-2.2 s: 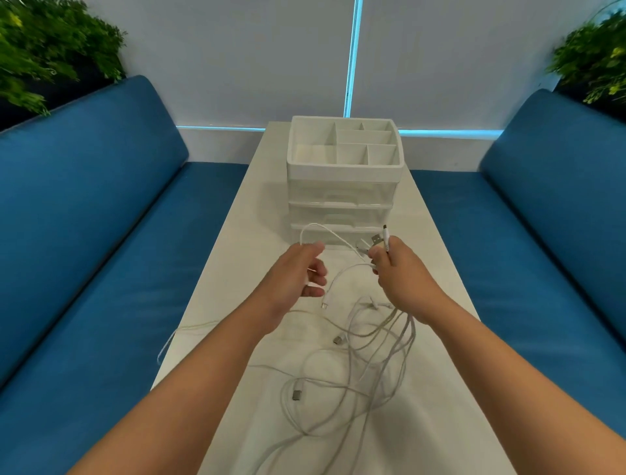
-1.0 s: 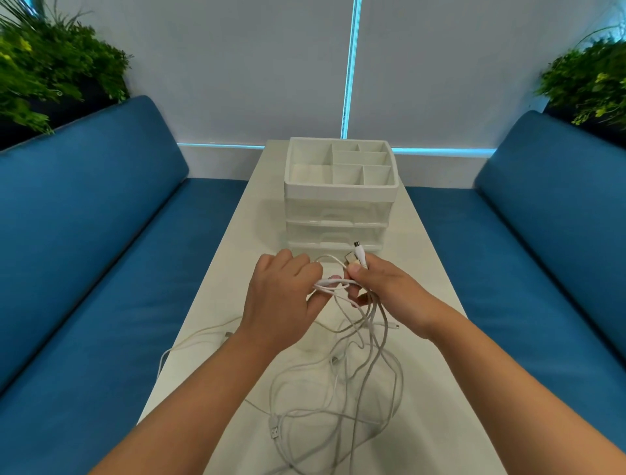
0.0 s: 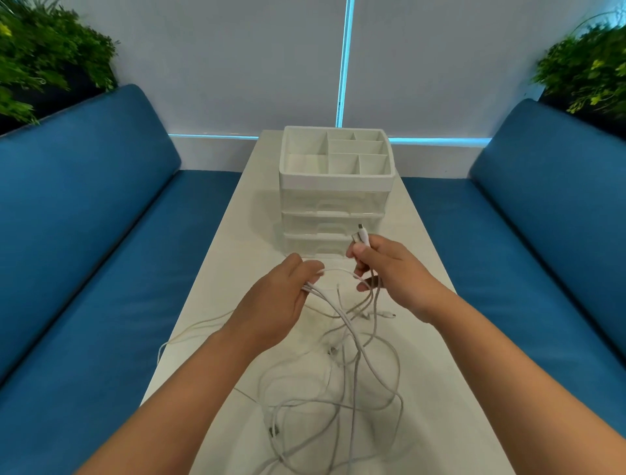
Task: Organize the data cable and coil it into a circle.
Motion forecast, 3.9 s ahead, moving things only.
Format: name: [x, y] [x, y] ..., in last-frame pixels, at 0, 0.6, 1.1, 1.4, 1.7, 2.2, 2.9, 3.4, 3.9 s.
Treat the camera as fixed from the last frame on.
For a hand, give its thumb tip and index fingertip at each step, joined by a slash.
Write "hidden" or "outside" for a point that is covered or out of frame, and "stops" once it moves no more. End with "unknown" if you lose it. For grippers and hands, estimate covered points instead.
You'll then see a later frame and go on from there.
bundle of white data cables: [354, 335] [362, 334] [368, 344] [366, 342] [370, 343] [372, 316] [391, 272] [347, 303] [360, 328]
left hand: [308, 277]/[322, 270] [321, 274]/[318, 261] [310, 274]/[283, 269] [309, 268]/[325, 253] [310, 258]/[307, 258] [278, 239]/[270, 240] [277, 217]/[256, 234] [289, 244]/[282, 242] [312, 232]/[298, 223]
right hand: [355, 243]/[345, 258] [324, 256]/[325, 281] [315, 276]/[323, 284] [314, 264]/[315, 278] [320, 273]/[334, 304] [325, 267]/[349, 283] [363, 258]/[387, 275] [322, 294]/[326, 242] [307, 258]/[293, 289]

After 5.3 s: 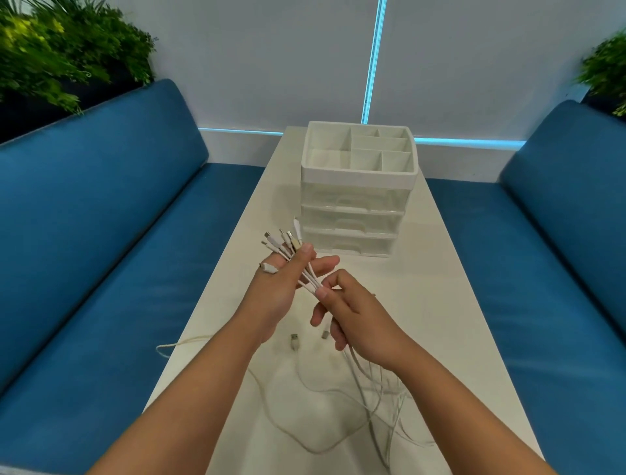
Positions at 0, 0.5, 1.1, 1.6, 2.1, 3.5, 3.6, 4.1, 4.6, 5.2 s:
bundle of white data cables: [350, 353] [345, 355] [331, 333] [368, 300] [368, 298] [361, 268] [372, 265] [356, 297] [365, 308] [360, 307]
left hand: [309, 242]/[324, 258] [302, 246]/[322, 244] [272, 230]/[282, 238] [274, 170]/[295, 179] [287, 164]/[309, 170] [252, 97]/[258, 133] [248, 98]/[254, 135] [235, 104]/[245, 139] [230, 90]/[242, 125] [325, 126]/[328, 171]
right hand: [318, 285]/[320, 298] [313, 290]/[310, 300] [300, 315]/[311, 334] [344, 250]/[314, 272] [342, 299]/[356, 316] [363, 288]/[358, 268] [381, 283]/[377, 267] [365, 304]/[372, 323] [360, 308]/[367, 334] [323, 234]/[329, 210]

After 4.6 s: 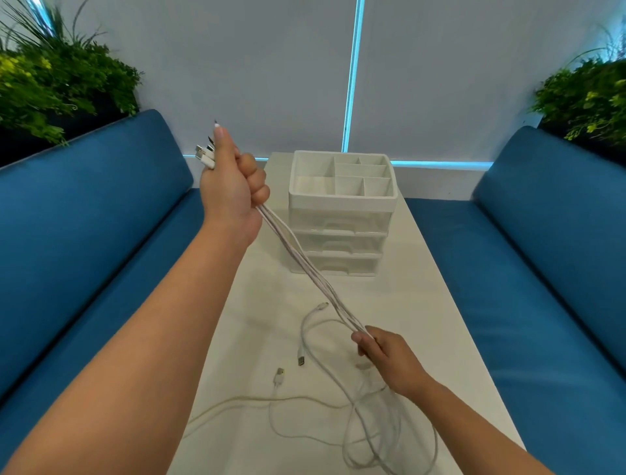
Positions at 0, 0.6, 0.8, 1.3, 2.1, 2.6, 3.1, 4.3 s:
bundle of white data cables: [357, 328] [352, 327] [365, 323] [368, 338] [374, 346] [368, 343] [372, 320] [363, 325]
left hand: [226, 131]/[238, 162] [314, 162]/[318, 202] [313, 158]/[312, 199] [333, 227]/[337, 212] [315, 218]/[332, 218] [302, 211]/[332, 223] [321, 183]/[330, 189] [293, 181]/[298, 181]
right hand: [352, 328]/[360, 353] [315, 259]/[318, 235] [323, 240]/[317, 267] [335, 245]/[329, 275] [332, 257]/[323, 278] [328, 257]/[320, 282] [335, 252]/[329, 266] [334, 279]/[336, 317]

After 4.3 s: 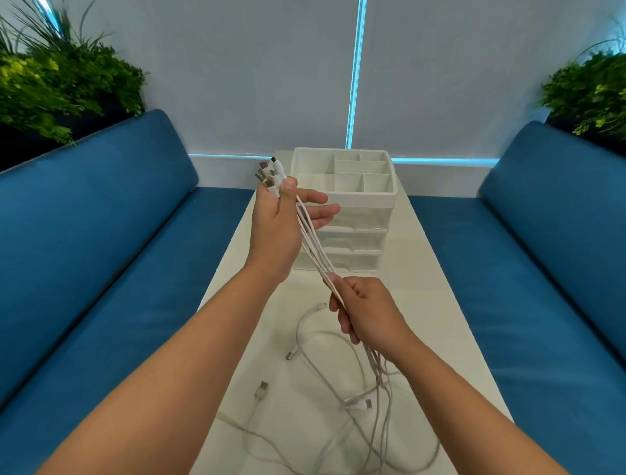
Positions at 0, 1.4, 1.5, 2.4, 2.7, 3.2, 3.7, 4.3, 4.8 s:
bundle of white data cables: [357, 318] [352, 304] [349, 309] [348, 324] [348, 332] [345, 344] [357, 345] [378, 355] [372, 315]
left hand: [288, 177]/[293, 176] [279, 183]/[287, 181] [280, 186]/[287, 183] [299, 185]/[313, 189] [302, 185]/[314, 187] [304, 198]/[314, 196] [306, 200]/[312, 196] [310, 197]/[316, 192] [293, 206]/[300, 203]
right hand: [328, 274]/[331, 311] [333, 275]/[324, 303] [333, 281]/[318, 307] [324, 277]/[316, 273] [328, 286]/[321, 278] [337, 308]/[326, 309] [354, 311]/[346, 310] [360, 328]/[357, 346] [369, 309]/[384, 325]

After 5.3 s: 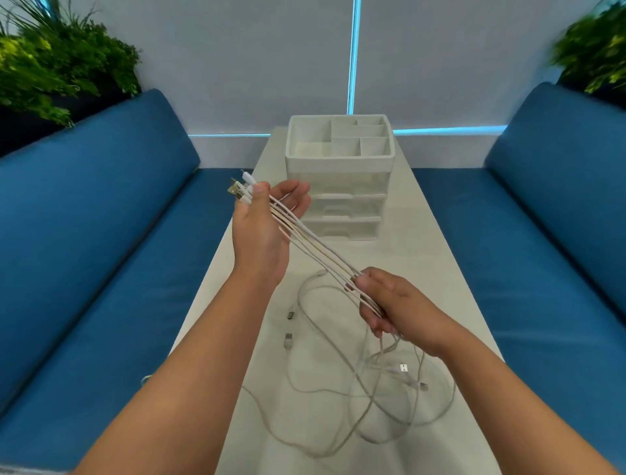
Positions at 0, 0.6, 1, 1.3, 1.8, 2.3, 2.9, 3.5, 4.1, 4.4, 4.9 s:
bundle of white data cables: [355, 289] [347, 299] [346, 295] [346, 294] [353, 291] [339, 313] [337, 280] [343, 283] [348, 294] [346, 290] [351, 290]
left hand: [264, 185]/[272, 182] [245, 191]/[250, 189] [241, 193]/[248, 190] [226, 192]/[233, 190] [229, 189]/[232, 193] [289, 190]/[296, 198] [229, 188]/[233, 193] [210, 170]/[216, 181] [214, 192]/[218, 201] [183, 166]/[191, 184] [193, 171]/[201, 186]
right hand: [357, 278]/[349, 301] [354, 296]/[351, 325] [352, 294]/[383, 326] [351, 303]/[353, 320] [371, 293]/[396, 320] [307, 269]/[328, 231] [342, 272]/[345, 306] [346, 287]/[359, 312] [367, 302]/[377, 326] [370, 304]/[387, 330] [381, 309]/[384, 323]

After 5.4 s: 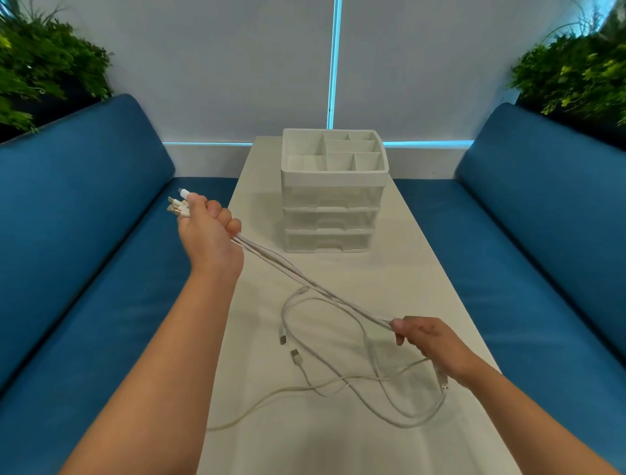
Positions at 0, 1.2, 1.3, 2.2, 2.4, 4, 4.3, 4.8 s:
bundle of white data cables: [362, 312] [353, 309] [353, 305] [345, 296] [349, 303] [374, 294] [359, 308] [342, 316]
left hand: [197, 194]/[205, 209] [281, 175]/[293, 194] [273, 164]/[287, 184] [205, 175]/[217, 192] [195, 176]/[209, 195] [211, 208]/[232, 231] [240, 176]/[250, 200] [256, 184]/[269, 206]
right hand: [393, 319]/[403, 346] [302, 264]/[299, 240] [301, 246]/[305, 263] [345, 299]/[363, 324] [354, 312]/[371, 330] [393, 299]/[433, 310] [375, 330]/[369, 314] [295, 250]/[313, 270]

